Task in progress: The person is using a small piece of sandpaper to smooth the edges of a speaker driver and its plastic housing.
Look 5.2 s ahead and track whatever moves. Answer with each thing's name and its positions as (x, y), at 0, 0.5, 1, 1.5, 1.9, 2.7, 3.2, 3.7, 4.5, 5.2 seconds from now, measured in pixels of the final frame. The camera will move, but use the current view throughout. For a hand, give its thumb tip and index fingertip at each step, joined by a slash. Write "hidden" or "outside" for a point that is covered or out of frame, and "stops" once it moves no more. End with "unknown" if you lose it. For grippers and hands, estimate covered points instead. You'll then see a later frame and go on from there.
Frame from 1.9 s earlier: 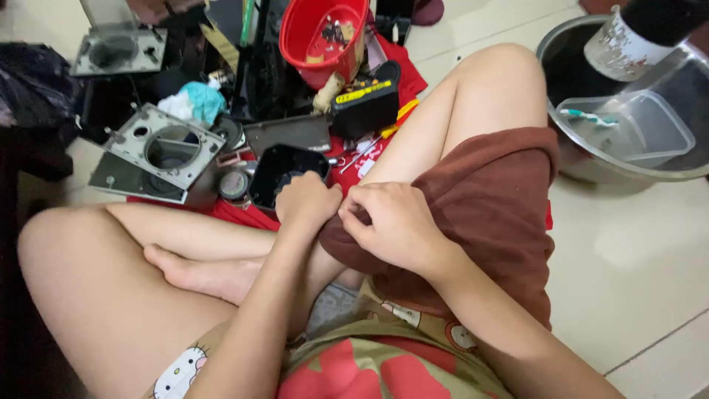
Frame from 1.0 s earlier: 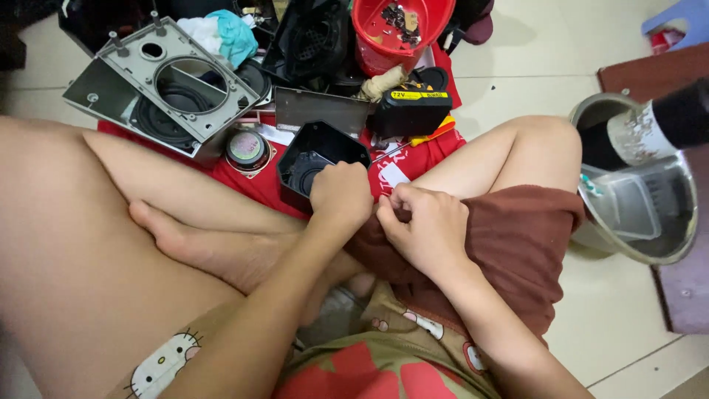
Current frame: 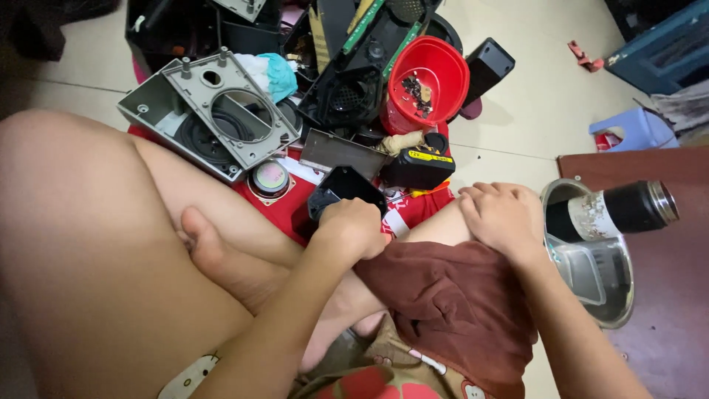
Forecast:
grey speaker front panel: (230, 107) (230, 107) (230, 107) (230, 107) (230, 107) (230, 107) (230, 107) (230, 107) (219, 115) (178, 120)
left hand: (384, 235)/(364, 229) (337, 183)/(336, 176) (274, 183)/(271, 186) (282, 195)/(272, 192) (287, 201)/(281, 181) (282, 200)/(269, 164) (278, 200)/(270, 177) (281, 173)/(280, 185) (243, 142)/(277, 153) (213, 141)/(250, 137)
right hand: (464, 193)/(462, 194) (422, 202)/(437, 217) (405, 199)/(423, 219) (410, 209)/(427, 223) (410, 206)/(421, 217) (400, 207)/(407, 213) (400, 206)/(408, 212) (403, 208)/(411, 213) (402, 204)/(408, 209) (408, 206)/(413, 211)

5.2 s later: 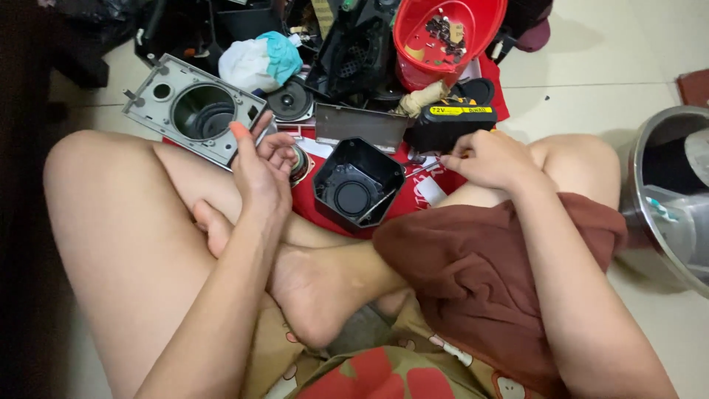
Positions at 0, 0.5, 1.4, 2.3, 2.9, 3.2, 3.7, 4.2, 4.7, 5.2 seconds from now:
black octagonal speaker frame: (352, 58) (352, 58) (352, 58) (352, 58) (352, 58) (352, 58) (352, 58) (352, 58) (357, 55) (358, 75)
grey speaker front panel: (196, 110) (195, 110) (200, 112) (199, 111) (177, 105) stops
left hand: (229, 125)/(268, 114) (231, 124)/(273, 116) (221, 132)/(277, 135) (248, 126)/(273, 139) (223, 122)/(264, 124) (291, 130)/(305, 141) (314, 159)/(322, 154) (309, 158)/(292, 136) (363, 103)/(353, 65) (343, 93)/(342, 73)

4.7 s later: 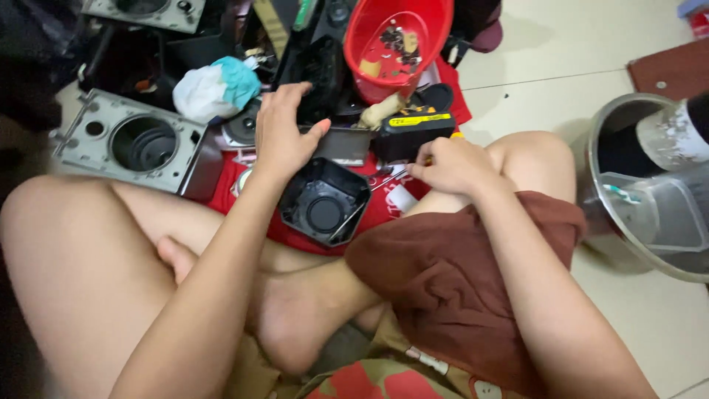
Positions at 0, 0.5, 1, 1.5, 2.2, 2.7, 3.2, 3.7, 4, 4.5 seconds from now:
orange-cone speaker driver: (244, 183) (244, 183) (244, 183) (244, 183) (244, 183) (226, 203) (222, 196) (198, 168) (223, 221) (270, 259)
black octagonal speaker frame: (310, 80) (302, 104) (229, 203) (187, 231) (236, 313) (145, 334) (162, 323) (167, 276) stops
left hand: (326, 123)/(311, 87) (301, 117)/(296, 99) (217, 199)/(199, 198) (207, 184)/(247, 179) (278, 298)/(312, 291) (134, 315)/(148, 259) (145, 309)/(140, 267) (150, 205)/(134, 188) (185, 195)/(265, 213) (242, 208)/(294, 207)
right hand: (413, 171)/(423, 175) (407, 173)/(415, 177) (381, 180)/(386, 181) (378, 180)/(380, 181) (360, 169)/(363, 173) (237, 189)/(243, 174) (232, 198)/(241, 176) (206, 176)/(228, 143) (245, 246)/(235, 181) (306, 263)/(292, 209)

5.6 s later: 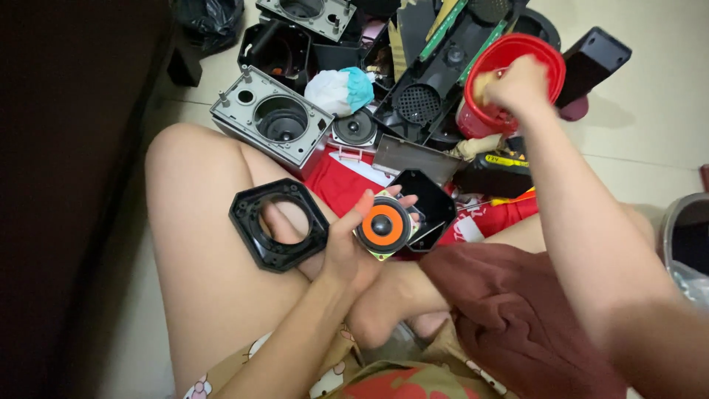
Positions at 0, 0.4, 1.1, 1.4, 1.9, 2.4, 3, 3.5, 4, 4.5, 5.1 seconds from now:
orange-cone speaker driver: (382, 226) (425, 251) (509, 302) (508, 299) (513, 300) (504, 295) (499, 293) (496, 290) (493, 285) (489, 280) (489, 278)
small tan sandpaper piece: (484, 88) (526, 171) (540, 239) (501, 261) (510, 270) (506, 263) (511, 266) (511, 267) (507, 271) (504, 264) (507, 254)
left hand: (366, 195)/(395, 189) (402, 207)/(439, 211) (489, 237)/(535, 264) (482, 229)/(523, 261) (471, 220)/(522, 255) (466, 218)/(515, 255) (462, 220)/(511, 251) (459, 220)/(509, 249) (456, 217)/(506, 243) stops
right hand: (491, 91)/(505, 92) (530, 183)/(533, 180) (540, 228)/(548, 222) (495, 246)/(504, 238) (499, 253)/(505, 246) (499, 250)/(503, 244) (504, 254)/(510, 246) (503, 257)/(509, 248) (500, 261)/(507, 253) (498, 255)/(505, 250) (501, 248)/(508, 245)

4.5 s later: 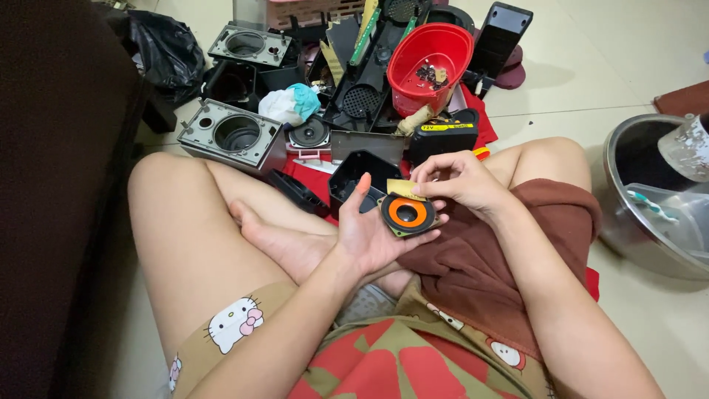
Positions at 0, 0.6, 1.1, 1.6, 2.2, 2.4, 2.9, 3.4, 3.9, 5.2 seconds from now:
orange-cone speaker driver: (408, 213) (408, 212) (411, 212) (410, 214) (408, 222) (405, 219) (398, 221) (413, 233) (387, 231) (390, 230)
small tan sandpaper piece: (403, 188) (409, 183) (405, 183) (409, 185) (406, 207) (410, 194) (404, 204) (400, 197) (384, 210) (380, 205)
left hand: (366, 170)/(418, 182) (367, 171)/(418, 184) (376, 172)/(421, 185) (374, 172)/(422, 185) (375, 174)/(421, 189) (373, 174)/(419, 187) (362, 180)/(411, 193) (416, 235)/(423, 219) (364, 186)/(409, 200) (365, 177)/(416, 214)
right hand: (416, 194)/(421, 188) (421, 189)/(426, 185) (417, 192)/(419, 188) (414, 189)/(419, 184) (410, 209)/(416, 198) (415, 199)/(421, 190) (404, 208)/(413, 200) (405, 203)/(414, 196) (383, 208)/(390, 199) (387, 204)/(396, 201)

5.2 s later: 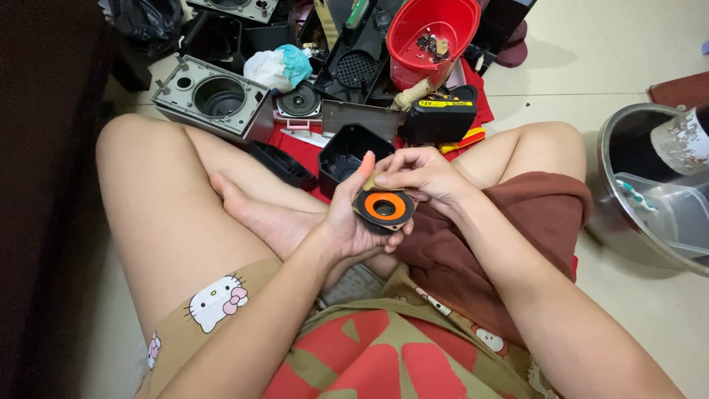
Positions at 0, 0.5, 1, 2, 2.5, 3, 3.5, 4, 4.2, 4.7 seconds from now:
orange-cone speaker driver: (384, 207) (379, 206) (378, 208) (379, 210) (379, 213) (382, 214) (384, 213) (383, 215) (379, 210) (378, 235)
small tan sandpaper piece: (374, 181) (380, 177) (384, 169) (381, 182) (375, 180) (373, 186) (380, 191) (378, 196) (382, 187) (372, 205)
left hand: (361, 150)/(412, 193) (354, 148)/(410, 196) (356, 154)/(405, 196) (354, 144)/(411, 201) (354, 153)/(414, 205) (358, 146)/(411, 210) (359, 142)/(403, 210) (359, 146)/(402, 198) (354, 146)/(401, 205) (361, 157)/(389, 191)
right hand: (382, 180)/(392, 177) (380, 172)/(394, 174) (388, 170)/(401, 174) (387, 172)/(403, 177) (385, 180)/(401, 184) (381, 185)/(397, 186) (383, 188)/(401, 189) (380, 194)/(390, 191) (387, 183)/(399, 181) (375, 204)/(382, 196)

